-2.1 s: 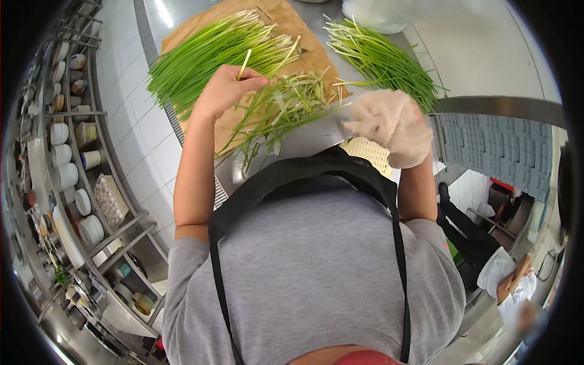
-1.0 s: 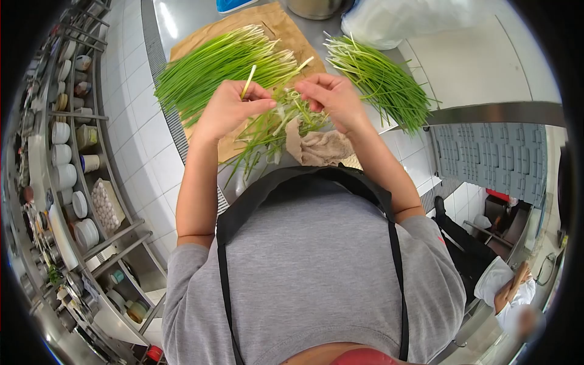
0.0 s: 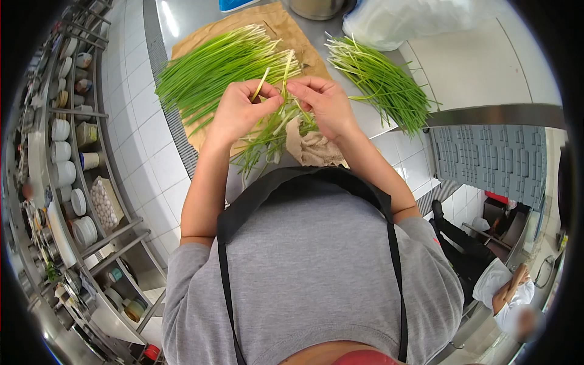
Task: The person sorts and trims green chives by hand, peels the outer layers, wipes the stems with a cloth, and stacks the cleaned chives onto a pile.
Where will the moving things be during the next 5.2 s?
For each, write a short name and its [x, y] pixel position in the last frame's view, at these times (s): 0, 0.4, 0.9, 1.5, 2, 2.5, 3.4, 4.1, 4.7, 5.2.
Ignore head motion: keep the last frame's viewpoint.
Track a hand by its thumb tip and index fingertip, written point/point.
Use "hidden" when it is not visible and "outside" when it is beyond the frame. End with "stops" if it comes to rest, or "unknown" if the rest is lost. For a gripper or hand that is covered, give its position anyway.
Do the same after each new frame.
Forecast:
green chive stalk: [259, 88] [258, 90] [223, 99] [192, 50] [129, 77] [139, 75] [282, 47] [356, 98] [448, 77] hidden
green chive stalk: [285, 84] [285, 87] [250, 98] [242, 55] [148, 60] [143, 76] [286, 49] [358, 99] [447, 80] hidden
left hand: [280, 100]/[276, 100] [278, 104]/[275, 105] [247, 110]/[245, 110] [217, 39]/[227, 37] [106, 62]/[119, 50] [112, 66]/[116, 58] [254, 36]/[236, 8] [215, 91]/[214, 93] [217, 98]/[215, 100] [225, 104]/[223, 104]
right hand: [289, 88]/[283, 87] [291, 92]/[290, 91] [321, 63]/[321, 65] [284, 107]/[284, 108] [313, 101]/[316, 103] [314, 92]/[307, 81] [296, 59]/[298, 57] [366, 99]/[366, 94] [446, 61]/[447, 57] [392, 50]/[394, 38]

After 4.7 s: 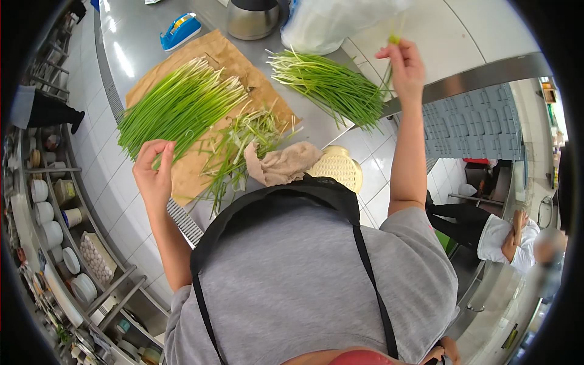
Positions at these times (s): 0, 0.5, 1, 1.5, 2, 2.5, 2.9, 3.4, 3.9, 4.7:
green chive stalk: hidden hidden hidden hidden hidden [222, 123] [227, 123] [231, 122] [234, 123] [209, 143]
left hand: [171, 144]/[170, 146] [179, 149]/[177, 148] [197, 147]/[194, 143] [216, 139]/[213, 135] [222, 146]/[218, 145] [224, 136]/[222, 133] [216, 141]/[215, 138] [226, 144]/[225, 139] [190, 165]/[191, 165] [178, 165]/[180, 165]
right hand: [385, 49]/[385, 44] [331, 52]/[330, 40] [372, 65]/[369, 59] [391, 86]/[391, 82] [265, 125]/[261, 119] [238, 121]/[231, 119] [260, 108]/[256, 105] [237, 105]/[233, 112] [275, 86]/[274, 91] [238, 133]/[236, 128]

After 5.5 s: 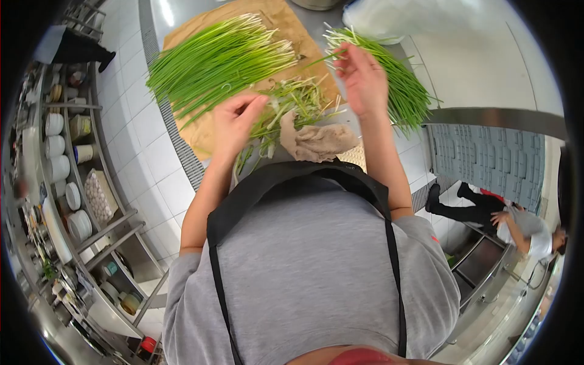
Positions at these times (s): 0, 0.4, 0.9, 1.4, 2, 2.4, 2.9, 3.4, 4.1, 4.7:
beige cloth: [317, 141] [317, 141] [317, 141] [336, 139] [327, 120] [330, 129] [321, 134] [321, 134] [313, 137] [335, 124]
green chive stalk: hidden hidden hidden hidden hidden hidden [272, 71] [268, 76] [307, 88] [339, 91]
left hand: [263, 101]/[264, 100] [243, 101]/[245, 99] [305, 84]/[304, 80] [338, 133]/[335, 119] [320, 96]/[326, 98] [324, 130]/[323, 120] [254, 74]/[255, 68] [255, 84]/[252, 81] [302, 98]/[303, 100] [325, 111]/[323, 111]
right hand: [351, 49]/[343, 47] [397, 68]/[400, 56] [372, 63]/[317, 47] [395, 91]/[352, 83] [401, 110]/[369, 90] [375, 109]/[361, 104] [295, 71]/[292, 65] [304, 73]/[306, 69] [319, 132]/[321, 127] [332, 100]/[329, 94]

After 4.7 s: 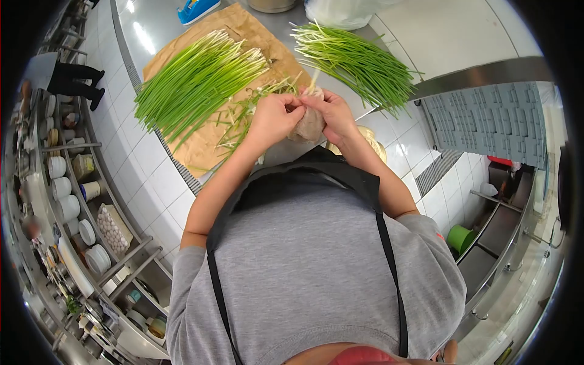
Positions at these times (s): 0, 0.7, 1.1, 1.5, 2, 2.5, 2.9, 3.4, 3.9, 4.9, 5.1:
beige cloth: [309, 119] [294, 120] [286, 113] stops
green chive stalk: [311, 86] [271, 92] [330, 38] hidden hidden hidden hidden hidden hidden hidden hidden
green chive stalk: hidden hidden hidden hidden [256, 67] [258, 85] [254, 100] [249, 99] [245, 100] [237, 95] [220, 97]
left hand: [302, 108]/[300, 108] [266, 98]/[270, 100] [250, 127]/[252, 131] [228, 93]/[227, 89] [252, 70]/[251, 67] [254, 83]/[258, 84] [247, 110]/[250, 109] [246, 107]/[243, 105] [235, 104]/[233, 99] [228, 77]/[232, 78] [192, 68]/[199, 64]
right hand: [305, 95]/[302, 91] [271, 89]/[268, 91] [346, 27]/[334, 27] [350, 19]/[346, 8] [286, 71]/[285, 64] [267, 74]/[264, 74] [272, 66]/[271, 70] [251, 96]/[252, 97] [252, 93]/[255, 97] [243, 114]/[246, 112] [252, 132]/[255, 129]

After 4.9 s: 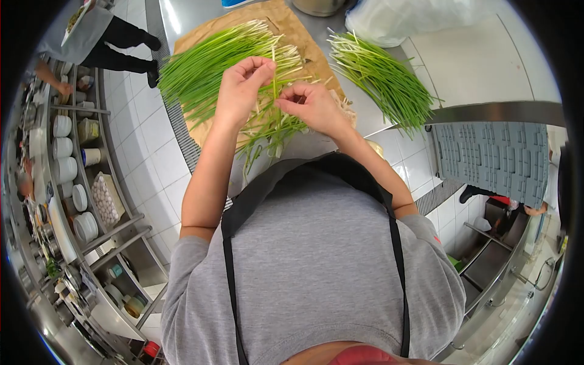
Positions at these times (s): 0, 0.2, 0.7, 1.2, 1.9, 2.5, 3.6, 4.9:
beige cloth: [346, 111] [346, 111] [324, 107] [330, 110] [337, 117] stops
green chive stalk: [275, 84] [258, 82] [216, 78] [270, 80] [261, 85] [249, 87] [242, 64] [264, 80]
green chive stalk: hidden hidden hidden hidden [296, 81] [283, 85] [274, 83] [269, 77]
left hand: [271, 64]/[274, 66] [239, 47]/[246, 45] [190, 43]/[199, 41] [271, 86]/[264, 81] [281, 97]/[278, 95] [270, 98]/[268, 98] [272, 69]/[271, 66] [282, 94]/[277, 92]
right hand: [277, 103]/[279, 102] [280, 124]/[283, 121] [322, 116]/[327, 99] [337, 122]/[343, 120] [313, 80]/[308, 76] [292, 84]/[290, 81] [273, 76]/[271, 81] [302, 83]/[298, 79]

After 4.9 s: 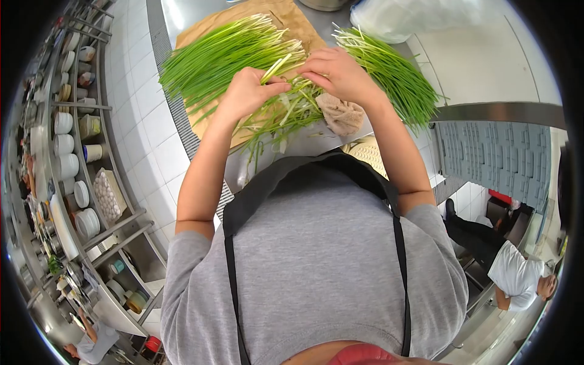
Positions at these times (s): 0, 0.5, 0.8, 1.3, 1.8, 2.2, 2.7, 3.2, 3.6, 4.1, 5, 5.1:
beige cloth: [341, 114] [341, 114] [341, 114] [341, 114] [341, 114] [341, 114] [352, 106] [349, 115] [343, 113] stops
green chive stalk: [268, 75] [267, 69] [279, 72] [304, 60] [485, 78] [363, 35] hidden hidden hidden hidden hidden hidden
green chive stalk: [274, 72] [274, 67] [283, 71] [307, 61] [488, 80] [365, 37] hidden hidden hidden hidden hidden hidden
left hand: [287, 89]/[281, 87] [291, 82]/[287, 88] [299, 90]/[292, 94] [268, 108]/[257, 114] [247, 118]/[249, 113] [261, 117]/[260, 110] [319, 108]/[321, 89] [340, 103]/[342, 93] [382, 69]/[384, 63] [396, 62]/[393, 60] [244, 63]/[242, 56] [243, 63]/[242, 58]
right hand: [308, 78]/[303, 73] [295, 72]/[290, 68] [291, 64]/[283, 64] [359, 37]/[351, 33] [525, 72]/[518, 67] [368, 34]/[372, 31] [351, 108]/[353, 106] [361, 98]/[362, 89] [425, 90]/[425, 84] [464, 91]/[461, 89] [386, 74]/[385, 72] [411, 82]/[412, 78]

